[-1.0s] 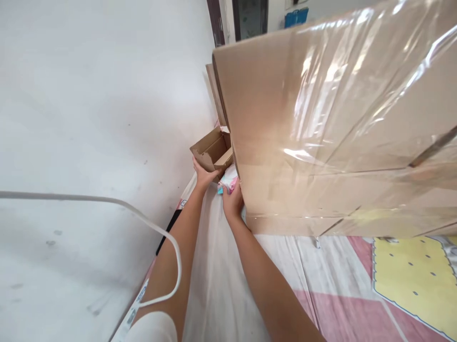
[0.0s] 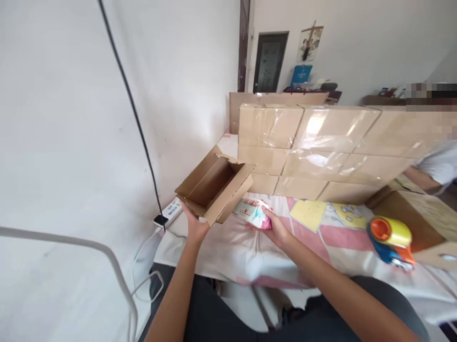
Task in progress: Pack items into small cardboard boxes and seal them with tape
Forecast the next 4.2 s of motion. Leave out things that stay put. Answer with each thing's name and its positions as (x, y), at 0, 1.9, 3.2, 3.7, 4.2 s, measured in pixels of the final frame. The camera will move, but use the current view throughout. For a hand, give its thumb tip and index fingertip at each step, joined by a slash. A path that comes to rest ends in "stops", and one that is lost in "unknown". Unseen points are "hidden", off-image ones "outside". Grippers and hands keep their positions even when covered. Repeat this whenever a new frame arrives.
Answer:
small cardboard box: (215, 187) (255, 220) (254, 224) (256, 219) (266, 214)
pink and white soft packet: (253, 212) (244, 207) (254, 212) (250, 218) hidden
left hand: (220, 215)/(184, 195) (233, 223)/(229, 194) (233, 223)/(229, 202) (236, 229)/(229, 203) (235, 211)/(228, 191)
right hand: (260, 206)/(256, 201) (251, 220)/(242, 197) (264, 225)/(251, 202) (283, 198)/(281, 190) (301, 215)/(299, 197)

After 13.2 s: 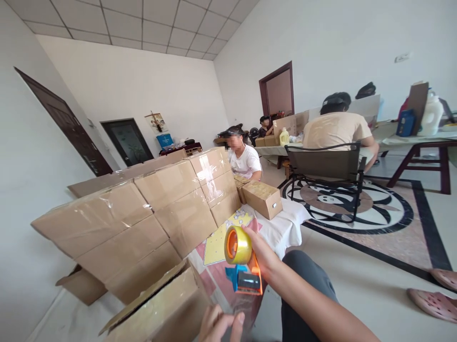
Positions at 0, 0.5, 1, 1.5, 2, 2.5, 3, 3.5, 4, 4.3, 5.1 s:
small cardboard box: (161, 312) (161, 312) (161, 312) (161, 312) (161, 312) (161, 312) (161, 312) (161, 310) (163, 308) (155, 314) (152, 319)
orange and blue tape dispenser with yellow roll: (243, 259) (249, 239) (252, 238) (241, 240) stops
strip of clear tape: hidden (241, 295) (234, 319) (201, 310) (194, 312) (202, 305) (197, 310) (169, 285) (175, 285) stops
right hand: (240, 224)/(240, 230) (243, 232)/(250, 242) (255, 213)/(248, 220) (233, 226)/(240, 232) (215, 251)/(220, 261) (202, 290)/(199, 294) (199, 277)/(192, 277) (156, 277)/(155, 266) (185, 237)/(181, 217) (240, 201)/(240, 202) (236, 209)/(236, 211)

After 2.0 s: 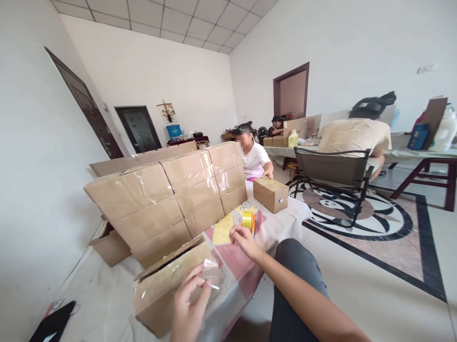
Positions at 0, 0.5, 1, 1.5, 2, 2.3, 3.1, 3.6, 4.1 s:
small cardboard box: (173, 285) (173, 285) (173, 285) (179, 272) (180, 271) (176, 274) stops
strip of clear tape: (211, 275) (217, 270) (215, 271) (190, 252) stops
small white sticker: hidden hidden hidden hidden hidden hidden (241, 203) (247, 202) (250, 203)
left hand: (208, 278)/(207, 293) (219, 277)/(219, 283) (212, 275)/(209, 257) (182, 285)/(178, 258) (184, 286)/(186, 266) (188, 279)/(193, 261) (199, 274)/(195, 260) (200, 277)/(196, 260) (201, 272)/(197, 257)
right hand: (230, 229)/(233, 239) (222, 254)/(218, 259) (222, 244)/(217, 242) (181, 243)/(179, 235) (200, 217)/(197, 200) (248, 194)/(248, 194) (243, 201)/(243, 203) (250, 202)/(247, 202) (251, 202)/(251, 204)

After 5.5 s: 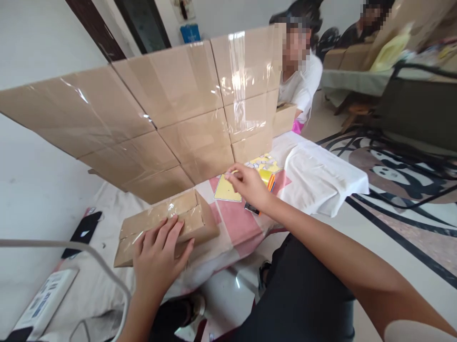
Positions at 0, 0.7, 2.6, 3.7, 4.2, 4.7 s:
small cardboard box: (166, 226) (169, 221) (170, 226) hidden hidden (303, 130)
small white sticker: (228, 175) (206, 215) (211, 213) hidden hidden (315, 141)
small cardboard box: (99, 176) (99, 176) (99, 176) (99, 176) (99, 176) (103, 164)
left hand: (188, 236)/(183, 220) (189, 234)/(183, 218) (185, 239)/(185, 217) (172, 227)/(177, 224) (173, 230)/(177, 223) (120, 169)/(117, 169)
right hand: (228, 175)/(229, 176) (214, 222)/(207, 220) (212, 234)/(211, 193) unknown

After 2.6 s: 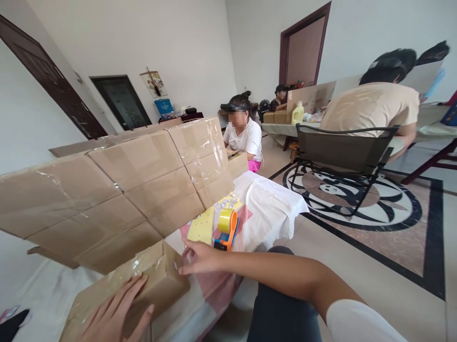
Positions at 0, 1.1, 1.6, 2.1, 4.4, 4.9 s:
small cardboard box: (129, 294) hidden hidden (249, 170) stops
small white sticker: (178, 264) hidden hidden (260, 177) stops
small cardboard box: (49, 255) (49, 255) (49, 255) (49, 238) (114, 277) (88, 313)
left hand: (145, 304)/(145, 276) (131, 297)/(139, 292) (132, 302)/(138, 290) (70, 239)/(65, 240) unknown

